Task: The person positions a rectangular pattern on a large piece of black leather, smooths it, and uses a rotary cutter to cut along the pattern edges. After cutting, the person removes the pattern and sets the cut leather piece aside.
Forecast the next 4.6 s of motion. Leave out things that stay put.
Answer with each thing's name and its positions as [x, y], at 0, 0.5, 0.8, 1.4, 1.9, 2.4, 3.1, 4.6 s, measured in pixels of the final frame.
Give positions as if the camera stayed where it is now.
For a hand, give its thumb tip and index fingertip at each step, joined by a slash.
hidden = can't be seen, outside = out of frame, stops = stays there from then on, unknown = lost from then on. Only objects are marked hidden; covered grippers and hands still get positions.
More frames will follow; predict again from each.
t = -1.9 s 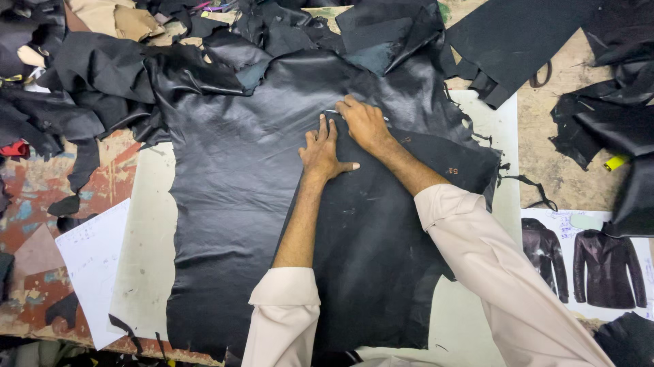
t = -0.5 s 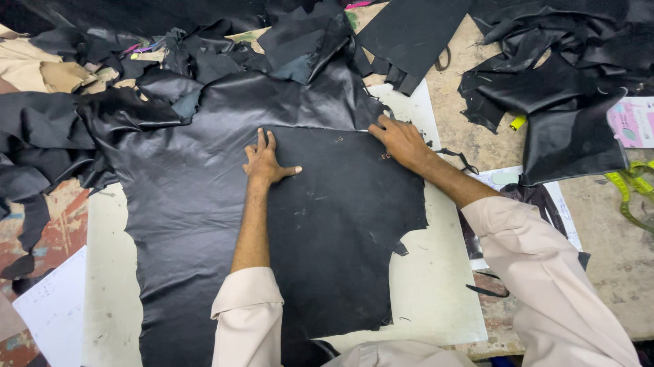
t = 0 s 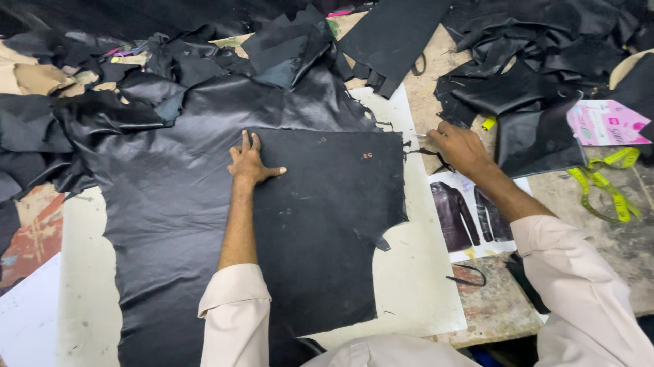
teal cutting knife: [431, 136] [400, 203] [404, 198] [412, 204] [338, 289] [294, 312] [255, 150] [233, 333]
left hand: [286, 175]/[254, 133] [286, 174]/[254, 129] [289, 170]/[255, 123] [295, 169]/[272, 136] [301, 172]/[279, 139] [290, 136]/[289, 130] [285, 130]/[299, 142] unknown
right hand: [436, 141]/[428, 132] [394, 209]/[395, 189] [399, 208]/[398, 187] [400, 212]/[398, 186] [353, 305]/[347, 282] [287, 319]/[302, 291] [251, 157]/[258, 141] [228, 341]/[234, 320]

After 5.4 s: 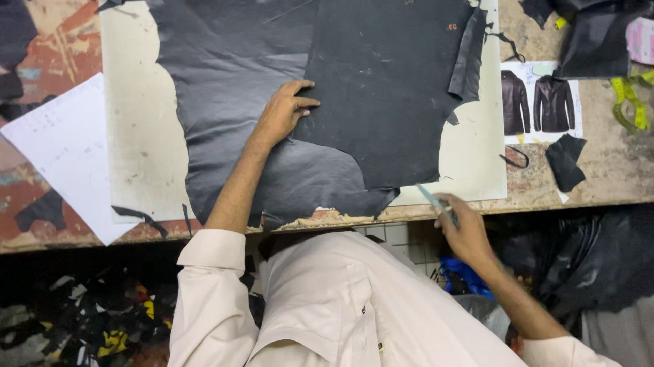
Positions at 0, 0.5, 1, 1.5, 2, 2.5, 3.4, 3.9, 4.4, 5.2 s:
teal cutting knife: [435, 203] [316, 140] [328, 140] [372, 172] [379, 219] [422, 195] [498, 153] stops
matte black pattern panel with matching leather piece: [383, 82] [383, 82] [383, 82] [383, 82] [383, 82] [383, 82] [379, 83] [415, 55] [425, 3] [552, 3]
large glossy black leather hide: [240, 56] [240, 56] [240, 56] [240, 56] [240, 56] [240, 56] [240, 56] [240, 56] [268, 12] outside
left hand: [310, 113]/[319, 101] [300, 120]/[308, 90] [301, 117]/[306, 89] [299, 116]/[306, 89] [296, 116]/[305, 89] [313, 103]/[294, 81] [312, 104]/[299, 84] [386, 15]/outside outside [555, 54]/outside
right hand: [431, 213]/[429, 198] [324, 145]/[311, 134] [336, 145]/[320, 136] [371, 176]/[363, 164] [376, 223]/[372, 204] [458, 138]/[478, 117] [390, 114]/[413, 84] [490, 149]/[504, 125] [539, 154]/[546, 139] [545, 53]/[581, 4]

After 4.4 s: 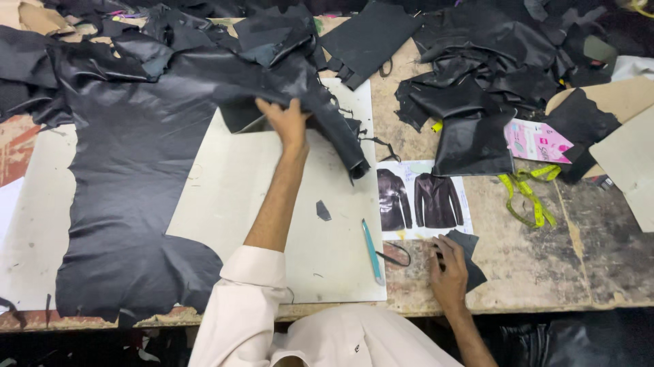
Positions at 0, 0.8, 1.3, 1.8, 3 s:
matte black pattern panel with matching leather piece: [301, 122] [389, 119] [371, 182] [364, 232] [392, 23]
large glossy black leather hide: [148, 138] [228, 86] [208, 109] [194, 128] [190, 180]
left hand: [297, 101]/[263, 91] [400, 163]/[383, 121] [301, 108]/[308, 93] [297, 107]/[303, 91] [248, 247]/[264, 224]
right hand: [431, 254]/[434, 239] [401, 161]/[411, 124] [410, 204]/[390, 173] [392, 227]/[388, 220] [391, 69]/[383, 32]

